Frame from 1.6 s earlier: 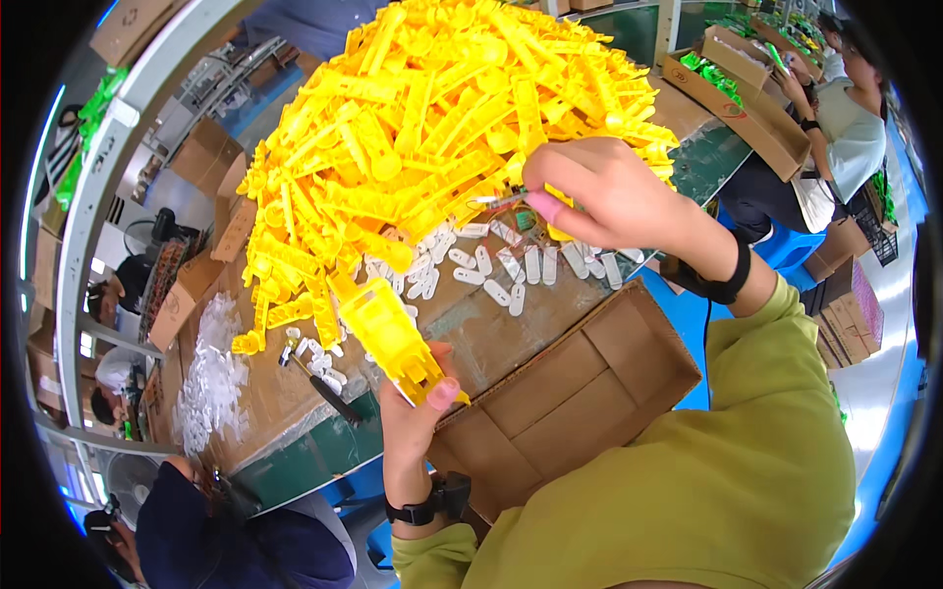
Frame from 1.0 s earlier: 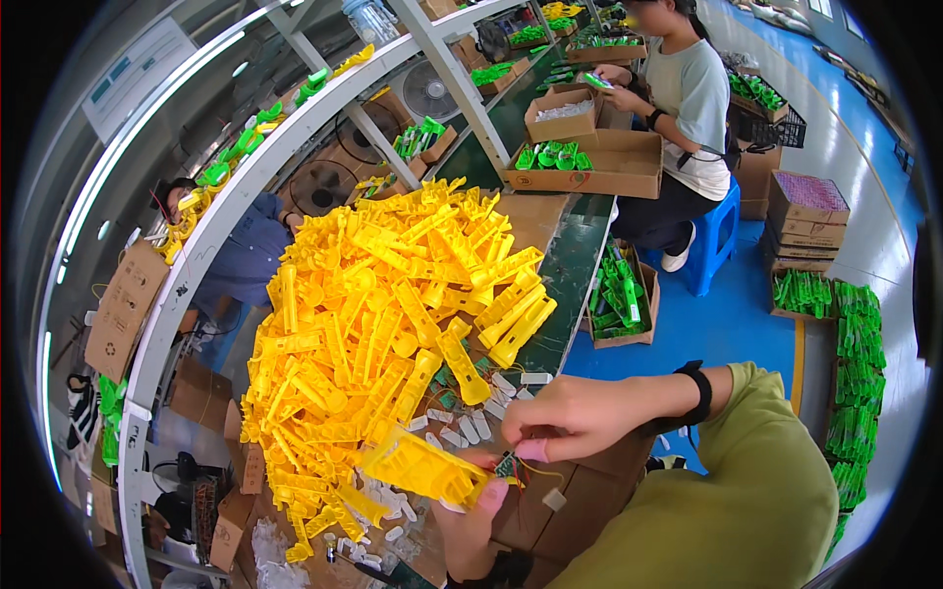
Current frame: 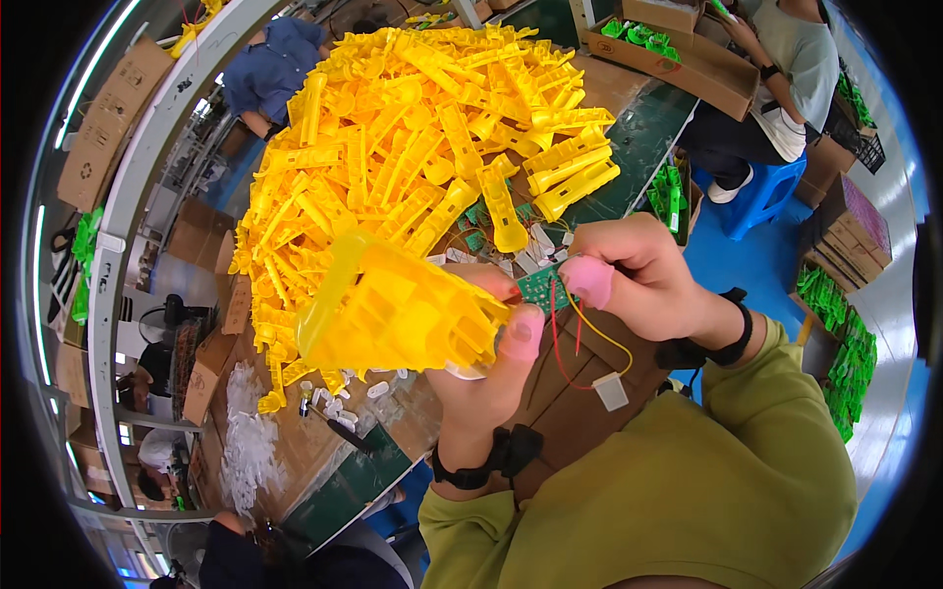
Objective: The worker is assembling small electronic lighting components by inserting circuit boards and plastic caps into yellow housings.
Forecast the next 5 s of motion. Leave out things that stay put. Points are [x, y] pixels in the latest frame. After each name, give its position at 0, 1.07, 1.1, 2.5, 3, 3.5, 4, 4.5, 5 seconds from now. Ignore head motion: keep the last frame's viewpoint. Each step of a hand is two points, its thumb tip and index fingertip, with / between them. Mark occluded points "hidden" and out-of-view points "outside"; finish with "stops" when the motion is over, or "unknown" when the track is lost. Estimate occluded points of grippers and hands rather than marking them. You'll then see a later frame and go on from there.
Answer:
yellow plastic housing: [413, 312] [420, 260] [419, 261] [409, 299] [464, 246] [551, 172] [521, 210] [495, 223] [494, 235]
green circuit board with wired light: [542, 290] [461, 330] [460, 331] [443, 364] [483, 320] [544, 243] [525, 281] [494, 292] [504, 305]
left hand: [533, 315]/[501, 289] [363, 296]/[467, 256] [361, 296]/[464, 256] [377, 324]/[453, 272] [411, 282]/[436, 227] [527, 284]/[515, 260] [527, 309]/[500, 310] [495, 317]/[472, 312] [484, 307]/[478, 311]
right hand: [572, 280]/[599, 293] [489, 335]/[518, 335] [487, 333]/[517, 333] [467, 363]/[496, 352] [501, 319]/[462, 295] [565, 247]/[531, 232] [546, 271]/[509, 264] [510, 286]/[478, 273] [523, 312]/[516, 281]

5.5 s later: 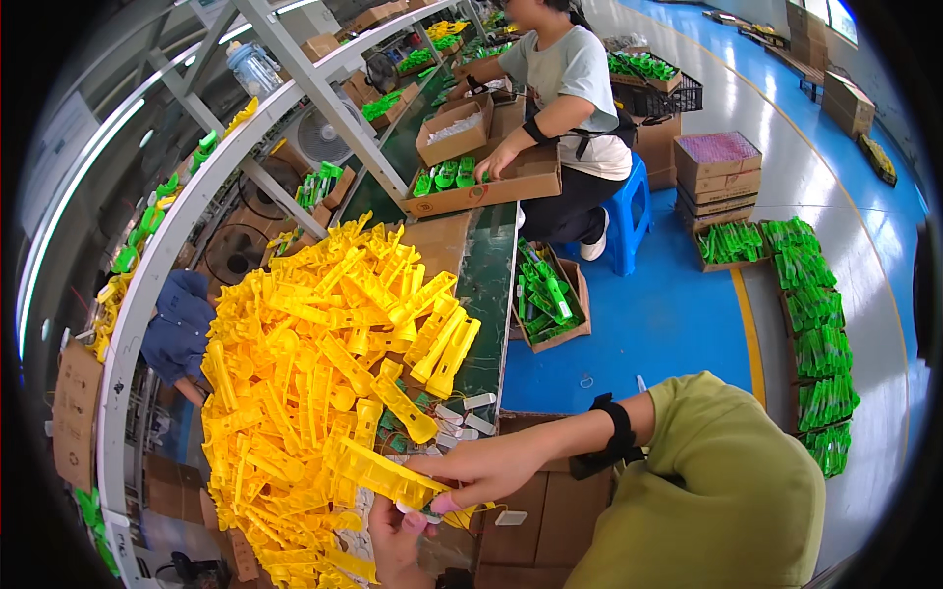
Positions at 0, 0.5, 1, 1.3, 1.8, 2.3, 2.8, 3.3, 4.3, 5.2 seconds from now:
yellow plastic housing: [389, 477] [374, 456] [373, 427] [379, 423] [381, 430] [371, 464] [346, 488] [358, 489] [371, 543] [348, 527]
green circuit board with wired light: [432, 511] [410, 494] [407, 469] [415, 470] [418, 479] [429, 505] [428, 513] [426, 516] hidden [421, 541]
left hand: [415, 512]/[412, 479] [391, 500]/[357, 483] [400, 496]/[374, 470] [409, 496]/[383, 485] [403, 504]/[384, 492] [402, 520]/[381, 496] [390, 524]/[361, 495] [401, 538]/[377, 523] [411, 563]/[390, 550] [392, 559]/[367, 531]
right hand: [440, 509]/[410, 487] [409, 490]/[373, 464] [396, 468]/[368, 425] [401, 470]/[374, 425] [403, 481]/[371, 441] [414, 512]/[361, 464] [416, 513]/[371, 489] [411, 521]/[368, 490] [418, 555]/[374, 536] [408, 533]/[364, 523]

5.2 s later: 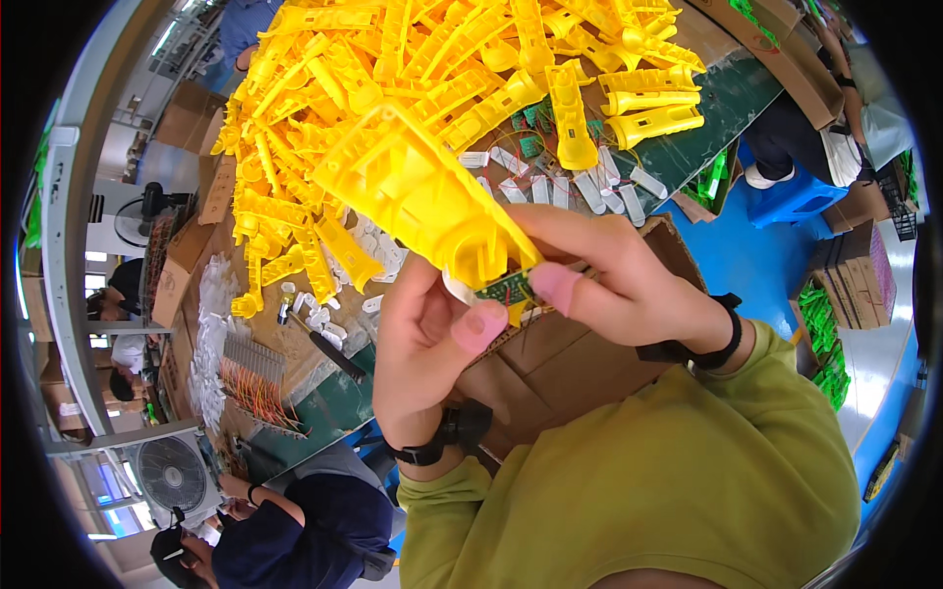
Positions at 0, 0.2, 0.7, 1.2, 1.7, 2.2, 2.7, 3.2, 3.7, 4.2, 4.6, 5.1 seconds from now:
yellow plastic housing: [435, 206] [390, 228] [393, 212] [465, 226] [523, 213] [653, 269] [677, 314] [518, 383] [506, 396] stops
green circuit board with wired light: [507, 290] [488, 284] [467, 251] [509, 257] [541, 262] [612, 313] [673, 361] [581, 397] [521, 415] stops
yellow plastic housing: [570, 118] [570, 118] [570, 118] [570, 118] [570, 118] [570, 118] [570, 118] [570, 118] [570, 118] [595, 98] [581, 154] [492, 187]
white oval plastic cap: hidden hidden hidden hidden hidden hidden hidden hidden hidden hidden [471, 216] [484, 233]
left hand: [489, 307]/[460, 231] [469, 324]/[442, 231] [469, 279]/[437, 249] [507, 290]/[473, 261] [539, 283]/[512, 253] [607, 319]/[596, 292] [632, 354]/[624, 312] [515, 402]/[512, 395] [483, 419]/[464, 397] [462, 229]/[455, 207] [473, 227]/[464, 221] [497, 252]/[486, 229]
right hand: [545, 281]/[488, 220] [544, 282]/[488, 220] [704, 341]/[588, 308] [556, 176]/[533, 225] [604, 178]/[583, 229] [671, 248]/[657, 255] [669, 254]/[620, 272] [594, 238]/[585, 194] [575, 123]/[586, 88] [587, 118]/[600, 69] [593, 139]/[565, 149] [512, 208]/[497, 172]

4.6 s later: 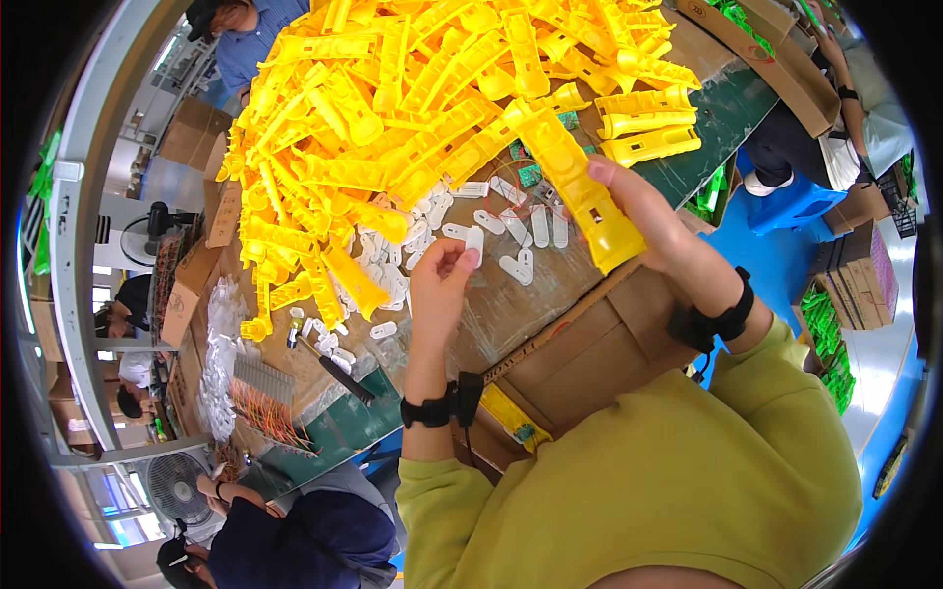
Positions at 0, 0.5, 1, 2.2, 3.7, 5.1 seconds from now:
yellow plastic housing: [578, 188] [491, 229] [469, 242] [468, 294] [342, 385] [398, 277]
white oval plastic cap: [473, 244] [486, 268] [484, 292] hidden [418, 418] [412, 355]
green circuit board with wired light: hidden hidden hidden [555, 128] [486, 333] [443, 354]
left hand: [476, 255]/[467, 249] [498, 287]/[487, 263] [484, 303]/[480, 291] [459, 309]/[469, 297] [485, 353]/[433, 335] [351, 328]/[441, 251]
right hand: [589, 172]/[563, 180] [511, 247]/[496, 211] [500, 274]/[493, 232] [572, 131]/[574, 119] [515, 339]/[557, 332] [468, 363]/[505, 347]

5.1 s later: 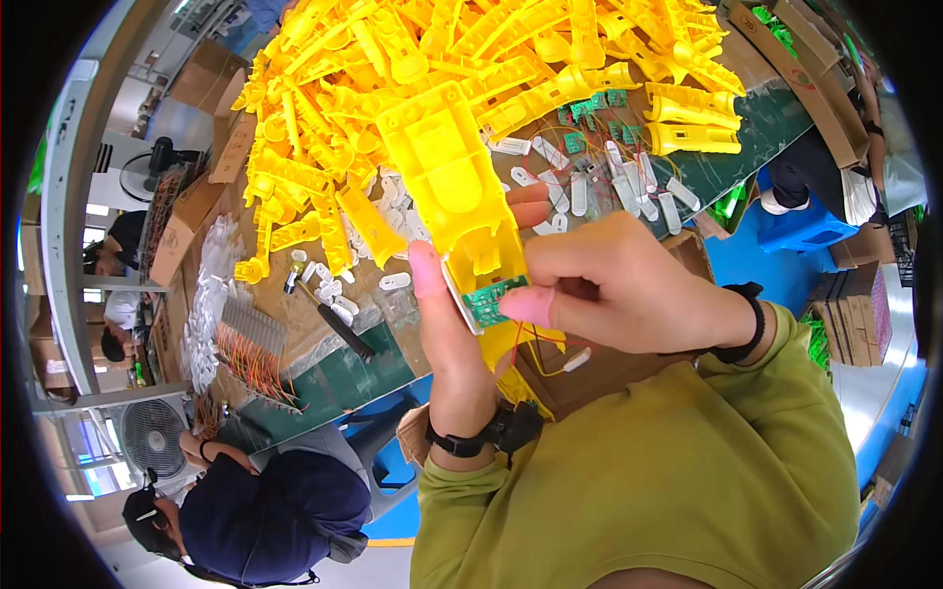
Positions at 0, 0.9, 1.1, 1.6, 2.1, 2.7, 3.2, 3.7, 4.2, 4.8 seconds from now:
yellow plastic housing: [463, 203] [509, 173] [513, 176] [522, 210] [520, 198] [492, 189] [505, 181] [513, 179] [541, 164] [508, 192]
white oval plastic cap: [460, 299] [476, 241] [476, 236] [484, 255] [483, 286] [482, 280] [494, 244] hidden hidden [503, 280]
green circuit board with wired light: [494, 302] [513, 264] [510, 263] [512, 276] [525, 308] [548, 295] [535, 278] [531, 282] [545, 266] [563, 300]
left hand: [395, 256]/[504, 188] [475, 270]/[466, 241] [479, 272]/[463, 239] [497, 305]/[469, 263] [513, 317]/[479, 257] [531, 293]/[502, 231] [540, 308]/[502, 251] [529, 305]/[522, 260] [543, 291]/[526, 237] [518, 299]/[507, 285]
right hand: [524, 315]/[564, 302] [532, 272]/[494, 228] [526, 263]/[493, 204] [532, 275]/[496, 205] [544, 317]/[514, 200] [561, 295]/[524, 217] [553, 260]/[531, 211] [535, 272]/[538, 227] [543, 261]/[547, 211] [538, 310]/[542, 218]

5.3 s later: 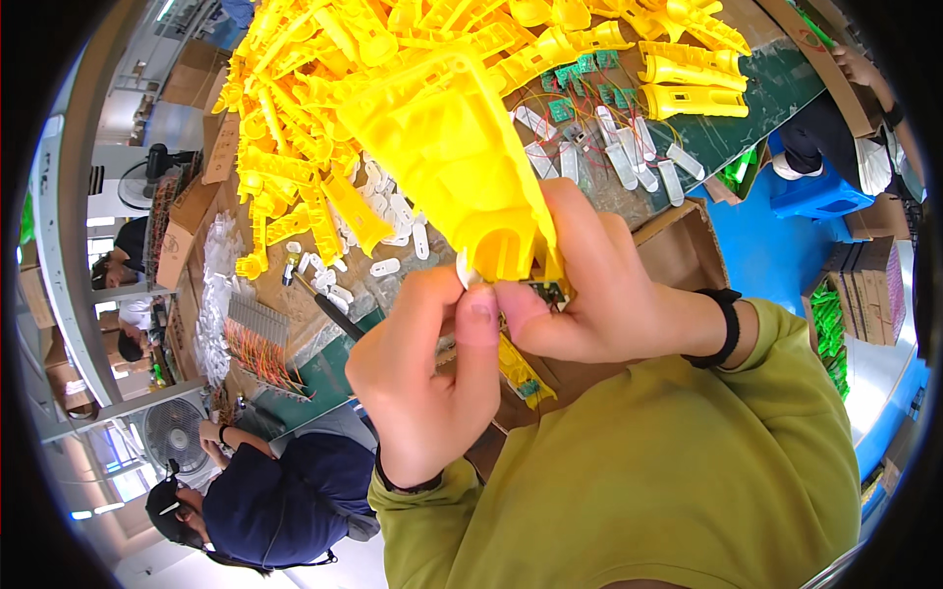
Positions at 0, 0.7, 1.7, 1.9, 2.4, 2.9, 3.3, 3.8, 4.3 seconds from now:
yellow plastic housing: [460, 174] [461, 161] [467, 168] [484, 165] [476, 165] [512, 155] [523, 193] [465, 178] [556, 56]
white oval plastic cap: [464, 269] [467, 243] [469, 233] [487, 231] [494, 247] [502, 266] [499, 310] [454, 273] [508, 154]
green circuit board with wired light: [548, 293] [540, 265] [522, 247] [518, 243] [519, 263] [531, 278] [516, 282] [498, 289] [556, 187]
left hand: [480, 294]/[471, 285] [475, 261]/[466, 267] [481, 248]/[471, 257] [519, 275]/[474, 218] [517, 284]/[498, 246] [531, 311]/[490, 261] [503, 332]/[488, 318] [476, 314]/[454, 279] [565, 332]/[569, 291]
right hand: [513, 299]/[512, 217] [504, 272]/[514, 200] [502, 245]/[506, 184] [517, 215]/[498, 174] [530, 225]/[502, 193] [535, 276]/[527, 198] [533, 317]/[525, 231] [535, 272]/[471, 201] [606, 190]/[539, 80]

